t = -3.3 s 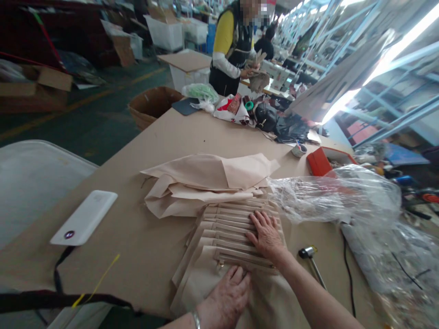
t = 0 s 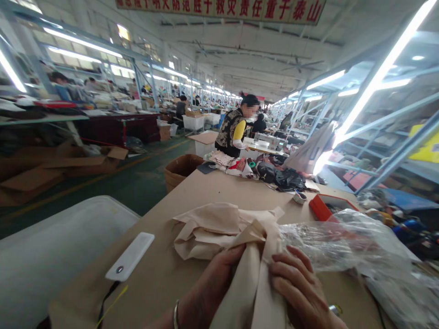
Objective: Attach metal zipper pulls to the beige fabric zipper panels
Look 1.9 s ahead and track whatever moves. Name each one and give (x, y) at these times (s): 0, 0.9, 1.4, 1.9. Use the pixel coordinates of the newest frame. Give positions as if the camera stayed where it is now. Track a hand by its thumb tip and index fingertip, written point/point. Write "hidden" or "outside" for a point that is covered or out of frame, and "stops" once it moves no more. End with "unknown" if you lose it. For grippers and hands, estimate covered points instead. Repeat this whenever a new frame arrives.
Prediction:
beige fabric zipper panel: (252, 279) outside outside outside
left hand: (247, 244)/(255, 240) outside (258, 317)/(249, 320) (258, 304)/(257, 308)

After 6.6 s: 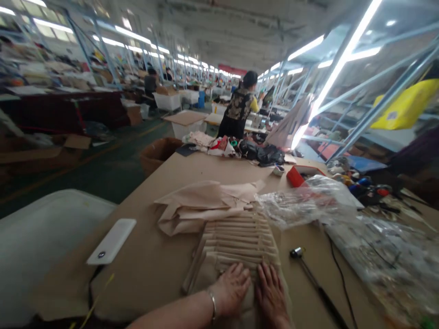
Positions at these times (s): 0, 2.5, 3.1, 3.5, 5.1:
beige fabric zipper panel: hidden (234, 190) (299, 276) outside (233, 303)
right hand: (258, 285)/(257, 270) (247, 185)/(244, 186) (282, 236)/(275, 236) (291, 304)/(280, 293) (230, 192)/(226, 189)

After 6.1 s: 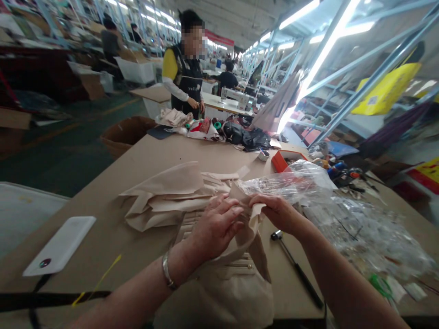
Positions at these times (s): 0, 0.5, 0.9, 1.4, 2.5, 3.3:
beige fabric zipper panel: (244, 233) (259, 260) (261, 275) outside (215, 294) (225, 277)
left hand: (240, 222)/(245, 213) (232, 236)/(235, 219) (231, 253)/(227, 257) (225, 309)/(220, 319) (233, 314)/(243, 288) (241, 287)/(239, 283)
right hand: (258, 207)/(251, 210) (277, 239)/(262, 236) (323, 234)/(313, 222) outside/(268, 328) (253, 268)/(256, 277) (257, 201)/(260, 191)

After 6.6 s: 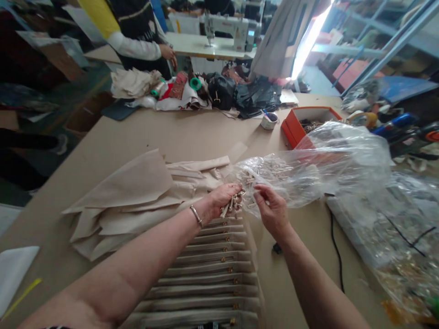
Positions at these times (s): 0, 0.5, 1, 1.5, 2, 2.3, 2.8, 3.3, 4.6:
handful of metal zipper pulls: (233, 204) (213, 241) (203, 229) (210, 206) (209, 205) (215, 206) (215, 207) (214, 208) (204, 216)
left hand: (245, 186)/(245, 193) (229, 218)/(232, 221) (217, 211)/(214, 217) (219, 194)/(214, 200) (223, 194)/(217, 198) (221, 201)/(218, 204) (220, 202)/(219, 206) (219, 202)/(218, 206) (217, 202)/(214, 207)
right hand: (257, 194)/(254, 188) (231, 219)/(233, 222) (218, 211)/(218, 214) (218, 193)/(225, 194) (220, 194)/(226, 193) (229, 199)/(224, 200) (232, 201)/(229, 204) (233, 202)/(228, 204) (218, 201)/(223, 204)

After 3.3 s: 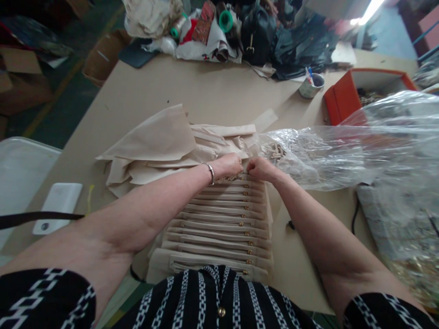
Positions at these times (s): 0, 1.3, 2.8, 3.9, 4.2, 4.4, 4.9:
handful of metal zipper pulls: (235, 175) (227, 182) (227, 184) (240, 181) (241, 182) (240, 182) (223, 190)
left hand: (240, 171)/(239, 175) (242, 170)/(238, 174) (238, 169)/(236, 178) (241, 181)/(241, 186) (241, 181)/(240, 184) (241, 180)/(240, 183) (238, 174)/(236, 182)
right hand: (253, 174)/(247, 174) (244, 168)/(247, 173) (237, 181)/(237, 185) (252, 186)/(247, 187) (251, 187)/(246, 186) (252, 185)/(247, 186) (247, 184)/(244, 185)

